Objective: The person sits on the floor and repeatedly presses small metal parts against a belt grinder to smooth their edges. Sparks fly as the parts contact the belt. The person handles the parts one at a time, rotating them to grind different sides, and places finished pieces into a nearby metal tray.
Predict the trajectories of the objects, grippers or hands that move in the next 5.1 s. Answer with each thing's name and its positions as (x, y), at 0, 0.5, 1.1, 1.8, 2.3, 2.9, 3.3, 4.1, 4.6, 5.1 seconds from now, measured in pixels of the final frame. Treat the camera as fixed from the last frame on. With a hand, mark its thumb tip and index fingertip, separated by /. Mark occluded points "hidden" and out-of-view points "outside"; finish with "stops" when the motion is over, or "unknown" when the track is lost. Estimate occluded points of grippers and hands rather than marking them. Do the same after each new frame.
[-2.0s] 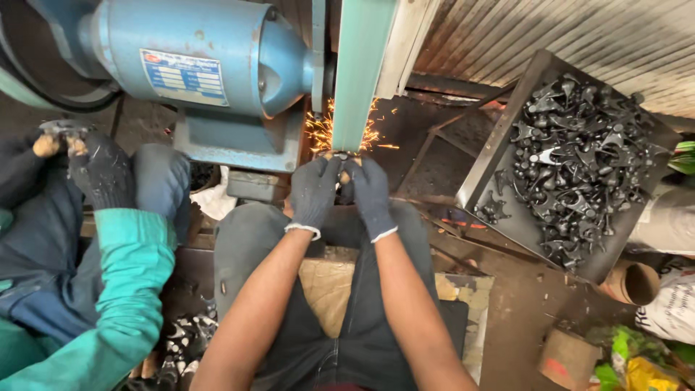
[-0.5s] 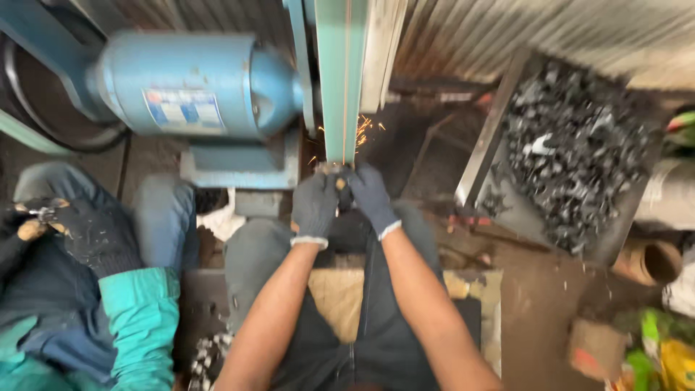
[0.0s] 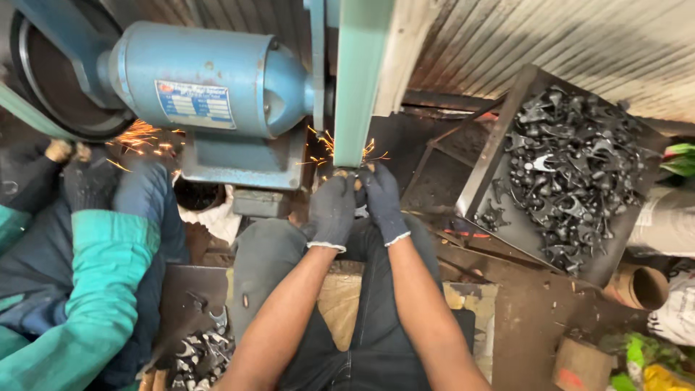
small forked metal part: (356, 174) (351, 183) (345, 192) (355, 186) (350, 185) (350, 173) hidden hidden hidden hidden
small forked metal part: hidden hidden hidden hidden hidden hidden hidden hidden (384, 215) (347, 190)
left hand: (352, 175)/(347, 184) (355, 189)/(348, 187) (343, 191)/(344, 199) (349, 183)/(343, 190) (344, 182)/(345, 185) (340, 181)/(343, 188) (354, 188)/(352, 195) (364, 208)/(356, 200) (376, 225)/(379, 199) (344, 192)/(330, 195)
right hand: (365, 173)/(361, 169) (352, 200)/(361, 176) (346, 200)/(342, 185) (349, 202)/(348, 177) (345, 201)/(343, 177) (345, 183)/(341, 172) (370, 189)/(379, 165) (486, 187)/(500, 179) (387, 220)/(402, 195) (355, 192)/(352, 189)

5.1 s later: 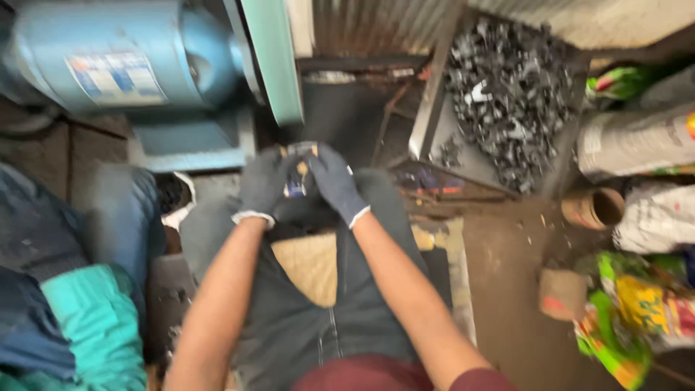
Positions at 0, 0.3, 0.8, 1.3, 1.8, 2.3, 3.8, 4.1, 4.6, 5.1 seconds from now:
small forked metal part: (301, 153) (286, 143) (330, 145) (310, 138) (307, 165) (301, 138) (306, 138) (315, 138) (309, 145) (302, 143)
left hand: (299, 156)/(286, 162) (282, 143)/(281, 160) (314, 141)/(313, 147) (299, 146)/(300, 154) (307, 149)/(304, 149) (297, 138)/(298, 148) (302, 138)/(298, 148) (305, 141)/(304, 155) (305, 139)/(299, 142) (314, 151)/(313, 135)
right hand: (308, 153)/(306, 152) (290, 142)/(290, 144) (332, 151)/(329, 141) (317, 138)/(313, 135) (319, 154)/(318, 149) (307, 146)/(305, 147) (316, 138)/(313, 140) (321, 132)/(317, 135) (305, 165)/(301, 135) (302, 148)/(295, 137)

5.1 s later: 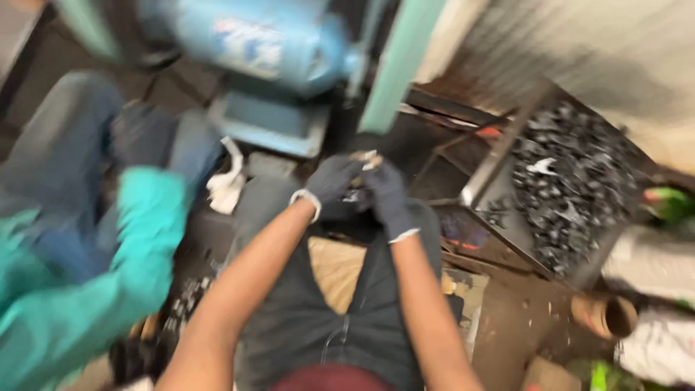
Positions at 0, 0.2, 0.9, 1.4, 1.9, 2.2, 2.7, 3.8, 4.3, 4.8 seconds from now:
small forked metal part: hidden hidden hidden hidden hidden hidden (386, 156) (377, 185) (352, 151) (396, 166)
left hand: (376, 174)/(380, 159) (352, 154)/(356, 166) (354, 157)/(358, 164) (362, 160)/(359, 170) (365, 160)/(364, 159) (368, 166)/(363, 174) (375, 173)/(375, 164) (373, 184)/(371, 161) (350, 150)/(337, 161) (382, 161)/(380, 160)
right hand: (367, 168)/(363, 156) (356, 155)/(353, 151) (358, 159)/(355, 148) (363, 178)/(357, 161) (363, 177)/(365, 157) (384, 164)/(391, 146) (396, 158)/(402, 147) (380, 192)/(377, 183) (357, 154)/(353, 154) (397, 173)/(394, 166)

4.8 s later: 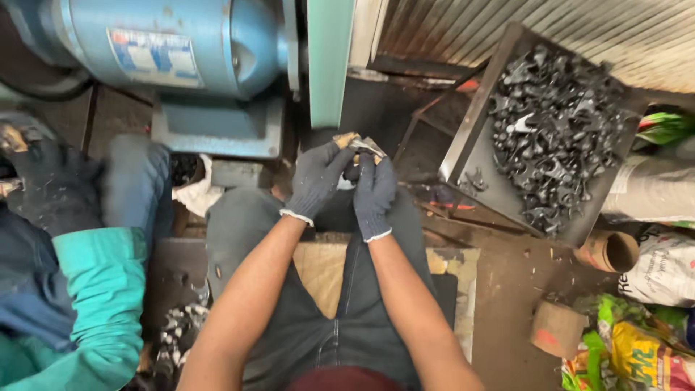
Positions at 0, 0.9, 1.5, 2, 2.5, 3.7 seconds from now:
small forked metal part: (364, 148) (343, 157) (326, 141) (340, 136) (337, 153) (350, 137)
left hand: (346, 146)/(345, 145) (350, 156)/(336, 155) (325, 144)/(329, 159) (332, 141)/(326, 143) (327, 162)/(325, 141) (343, 140)/(337, 153)
right hand: (365, 155)/(362, 147) (350, 160)/(350, 151) (335, 146)/(331, 148) (344, 142)/(340, 141) (342, 158)/(338, 154) (356, 134)/(350, 135)

